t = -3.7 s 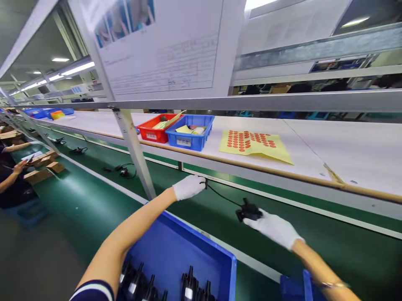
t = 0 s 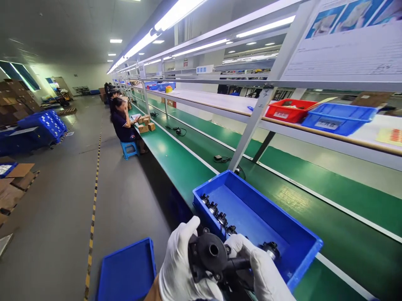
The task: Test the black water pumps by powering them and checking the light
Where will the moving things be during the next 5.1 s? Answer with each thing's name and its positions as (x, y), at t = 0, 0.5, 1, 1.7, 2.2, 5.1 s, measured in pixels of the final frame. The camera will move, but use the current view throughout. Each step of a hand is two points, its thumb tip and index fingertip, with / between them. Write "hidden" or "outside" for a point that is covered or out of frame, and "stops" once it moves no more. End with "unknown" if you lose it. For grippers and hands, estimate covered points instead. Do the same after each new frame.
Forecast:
black water pump with cord: (209, 256) (211, 251) (209, 248) (212, 247) (225, 241) (289, 194)
left hand: (217, 290)/(190, 221) (226, 290)/(189, 215) (203, 242)/(201, 234) (187, 230)/(197, 233) (175, 220)/(188, 218) unknown
right hand: (246, 247)/(229, 264) (246, 244)/(227, 264) (225, 242)/(230, 266) (232, 235)/(234, 259) (229, 212)/(239, 239) (288, 220)/(290, 219)

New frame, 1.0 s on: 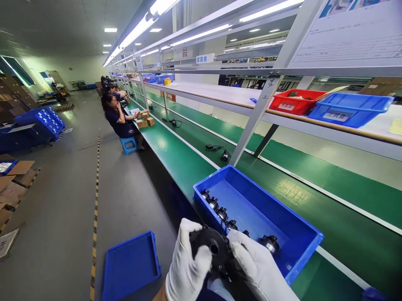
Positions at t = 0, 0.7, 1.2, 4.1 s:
black water pump with cord: (210, 250) (213, 248) (226, 241) (290, 188)
left hand: (203, 242)/(201, 233) (186, 229)/(197, 231) (174, 220)/(188, 217) unknown
right hand: (227, 242)/(231, 265) (233, 235)/(235, 258) (230, 210)/(241, 237) (289, 214)/(290, 214)

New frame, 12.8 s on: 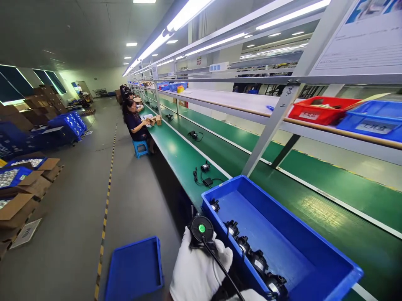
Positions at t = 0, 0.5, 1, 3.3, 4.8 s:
black water pump with cord: (202, 231) (192, 242) (219, 274) (269, 226) (304, 183)
left hand: (191, 223)/(207, 229) (187, 227)/(213, 243) (214, 283)/(211, 239) (209, 205)/(226, 211) (288, 162)/(284, 163)

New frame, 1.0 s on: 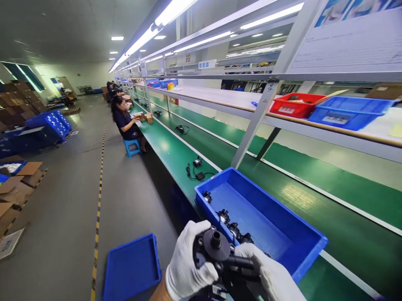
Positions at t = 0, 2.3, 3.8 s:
black water pump with cord: (214, 250) (255, 198) (284, 170)
left hand: (210, 262)/(206, 225) (203, 194)/(218, 198) (270, 153)/(267, 154)
right hand: (247, 258)/(237, 272) (248, 198)/(224, 201) (272, 179)/(275, 181)

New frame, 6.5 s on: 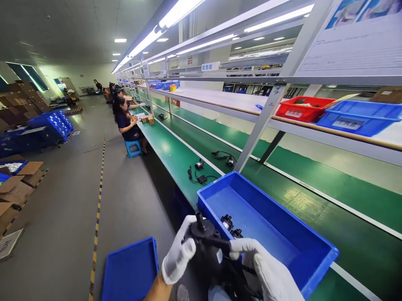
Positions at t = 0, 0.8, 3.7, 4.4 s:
black water pump with cord: (209, 247) (230, 259) (304, 186) (278, 182)
left hand: (193, 240)/(203, 223) (191, 266)/(196, 216) (278, 186)/(274, 183) (213, 202)/(214, 207)

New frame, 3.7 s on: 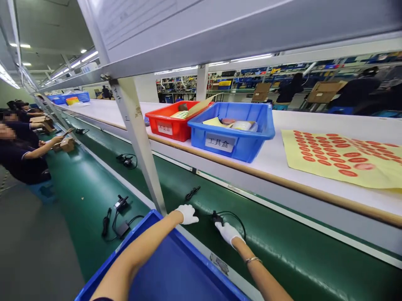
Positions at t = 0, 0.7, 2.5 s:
black water pump with cord: (218, 220) (180, 240) hidden
left hand: (200, 219)/(197, 213) outside unknown
right hand: (215, 218)/(219, 216) outside unknown

